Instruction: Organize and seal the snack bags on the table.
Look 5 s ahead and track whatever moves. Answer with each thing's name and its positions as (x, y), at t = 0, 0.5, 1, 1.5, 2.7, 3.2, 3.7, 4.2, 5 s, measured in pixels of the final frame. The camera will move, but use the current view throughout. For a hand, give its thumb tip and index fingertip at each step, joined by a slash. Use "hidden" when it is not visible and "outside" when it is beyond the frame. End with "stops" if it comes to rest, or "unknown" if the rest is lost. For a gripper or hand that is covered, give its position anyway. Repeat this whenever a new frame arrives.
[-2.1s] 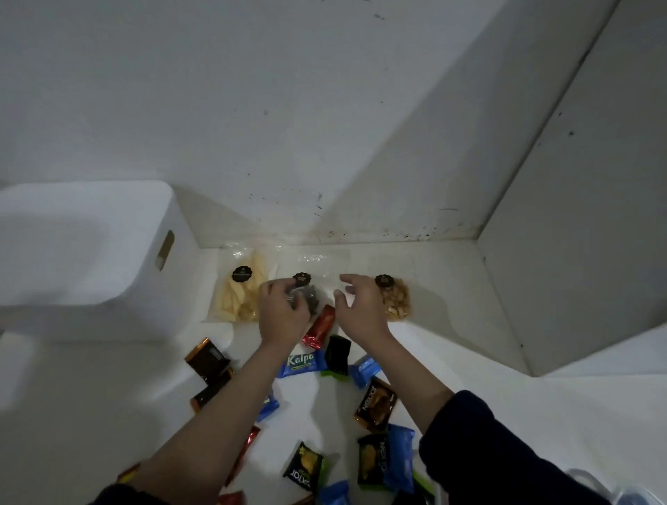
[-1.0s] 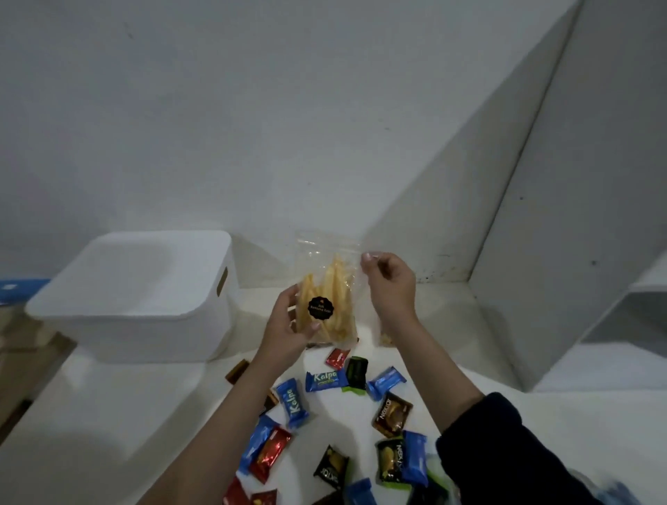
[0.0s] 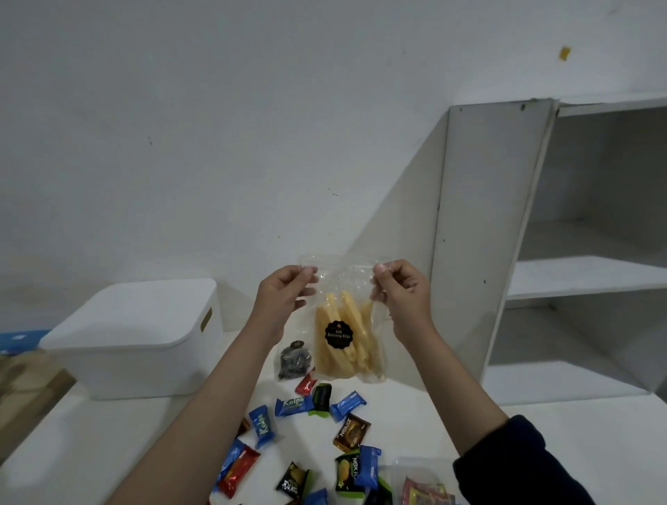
clear bag of yellow stick snacks: (345, 323) (337, 332) (311, 333) (290, 333) (268, 354) (280, 363) (266, 357) (264, 349) (251, 359)
left hand: (310, 270)/(317, 271) (297, 272)/(304, 280) (275, 273)/(279, 287) (267, 272)/(271, 287) (285, 291)/(283, 293) (278, 298)/(285, 300) (260, 293)/(268, 298) (250, 281)/(267, 292) (236, 282)/(244, 292)
right hand: (377, 267)/(380, 278) (368, 269)/(368, 279) (344, 271)/(346, 282) (319, 278)/(323, 270) (295, 293)/(294, 298) (295, 296)/(294, 299) (284, 302)/(304, 308) (306, 302)/(300, 307) (301, 316)/(311, 310)

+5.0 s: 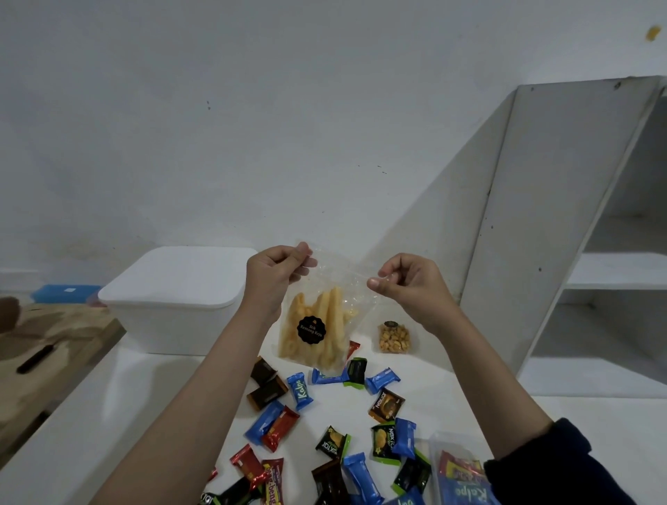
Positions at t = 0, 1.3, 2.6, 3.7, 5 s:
clear bag of yellow stick snacks: (320, 319) (350, 334) (345, 342) (332, 338) (328, 338)
left hand: (305, 245)/(311, 255) (353, 302)/(354, 303) (349, 281)/(352, 285) (334, 274)/(339, 276) (335, 275)/(335, 277)
right hand: (367, 283)/(378, 277) (368, 297)/(367, 308) (367, 290)/(371, 295) (351, 282)/(353, 288) (341, 275)/(342, 281)

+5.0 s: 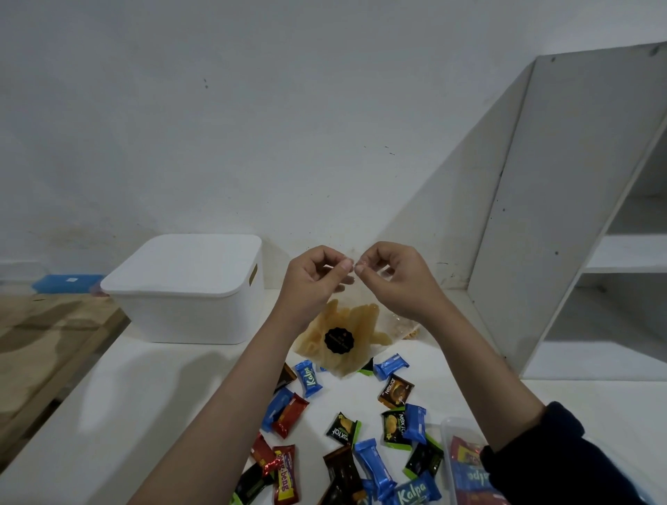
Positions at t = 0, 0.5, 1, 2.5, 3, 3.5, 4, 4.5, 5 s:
clear bag of yellow stick snacks: (343, 329) (342, 334) (337, 327) (336, 334) (339, 336) (342, 337) (338, 333) (339, 332) (349, 343)
left hand: (348, 264)/(349, 266) (346, 269)/(348, 271) (336, 268)/(337, 271) (349, 280)/(348, 279) (351, 280)/(350, 280) (351, 279)/(352, 280) (349, 282)/(353, 277) (348, 278)/(353, 276) (356, 286)/(355, 289)
right hand: (355, 264)/(356, 270) (353, 269)/(352, 271) (350, 275)/(355, 279) (356, 281)/(358, 286) (358, 280)/(359, 284) (358, 282)/(361, 288) (353, 287)/(360, 288) (354, 284)/(360, 287) (361, 293)/(361, 295)

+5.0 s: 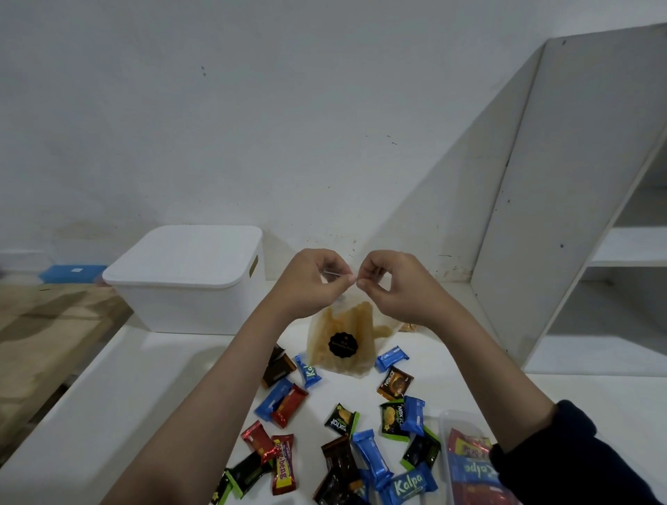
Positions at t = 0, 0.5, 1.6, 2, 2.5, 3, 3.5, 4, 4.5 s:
clear bag of yellow stick snacks: (346, 331) (351, 327) (352, 327) (353, 329) (357, 317) (353, 326) (360, 325) (370, 314) (394, 312)
left hand: (354, 275)/(353, 278) (358, 277)/(358, 278) (361, 269)/(357, 270) (367, 269)/(364, 272) (361, 262)/(359, 266) (362, 261)/(360, 266) (355, 259)/(356, 266) (345, 281)/(346, 269) (355, 280)/(354, 250)
right hand: (359, 281)/(359, 283) (367, 280)/(361, 281) (379, 281)/(368, 282) (375, 277)/(367, 278) (373, 268)/(371, 257) (368, 266)/(372, 246) (378, 259)/(393, 242) (396, 241)/(410, 235) (428, 227)/(449, 230)

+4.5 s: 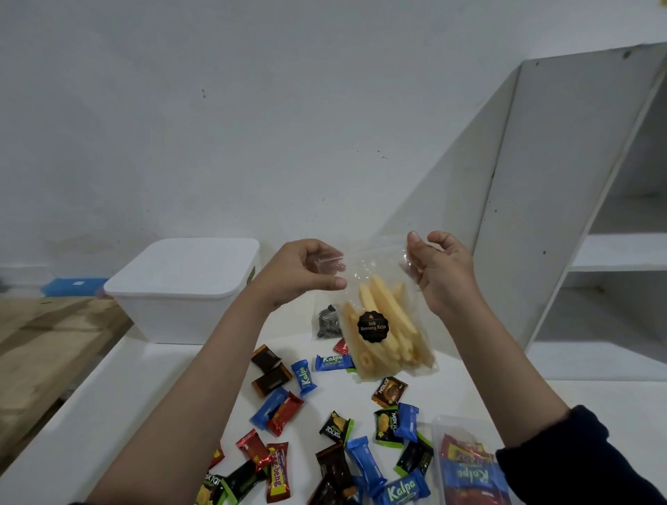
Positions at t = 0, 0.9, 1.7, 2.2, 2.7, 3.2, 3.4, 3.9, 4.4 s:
clear bag of yellow stick snacks: (379, 317) (354, 341) (350, 341) (346, 344) (313, 346) (294, 328) (293, 324) (286, 323) (286, 323)
left hand: (341, 286)/(341, 258) (356, 285)/(348, 277) (356, 304)/(354, 305) (343, 308)/(345, 307) (293, 306)/(299, 307) (281, 322)/(275, 322) (281, 313)/(273, 317) (279, 318)/(266, 317) (199, 306)/(185, 308)
right hand: (410, 235)/(430, 237) (374, 293)/(377, 297) (371, 301)/(367, 311) (360, 305)/(353, 317) (302, 366)/(315, 350) (296, 318)/(310, 319) (297, 317)/(311, 318) (293, 320)/(306, 316) (264, 302)/(271, 298)

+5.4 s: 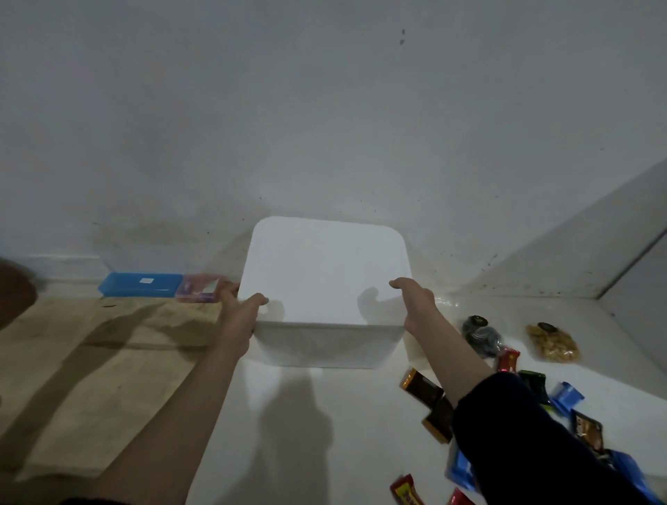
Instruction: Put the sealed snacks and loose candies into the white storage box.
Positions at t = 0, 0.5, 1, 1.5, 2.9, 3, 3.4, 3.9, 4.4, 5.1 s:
clear bag of yellow stick snacks: (417, 344) (417, 344) (417, 344) (417, 344) (430, 333) (430, 334) (429, 335) (476, 300) (399, 232) (374, 299)
white storage box lid: (325, 272) (333, 254) (304, 391) outside hidden hidden hidden hidden (311, 434) (311, 434)
clear bag of golden nut-like snacks: (552, 342) (552, 342) (552, 342) (552, 342) (551, 341) (547, 338) (488, 326) (548, 299) (533, 293) (488, 288)
left hand: (266, 297)/(246, 285) (254, 279)/(242, 275) (214, 436)/(185, 435) outside (447, 327)/(412, 340) (450, 330)/(415, 342) (445, 332)/(411, 335) (486, 313)/(465, 307) (398, 244)/(387, 230) (368, 291)/(354, 280)
right hand: (386, 282)/(402, 287) (400, 280)/(418, 277) (394, 421)/(426, 406) outside (554, 333)/(566, 345) (544, 331)/(552, 339) (488, 318)/(493, 322) (552, 298)/(567, 304) (539, 299)/(545, 284) (492, 297)/(497, 289)

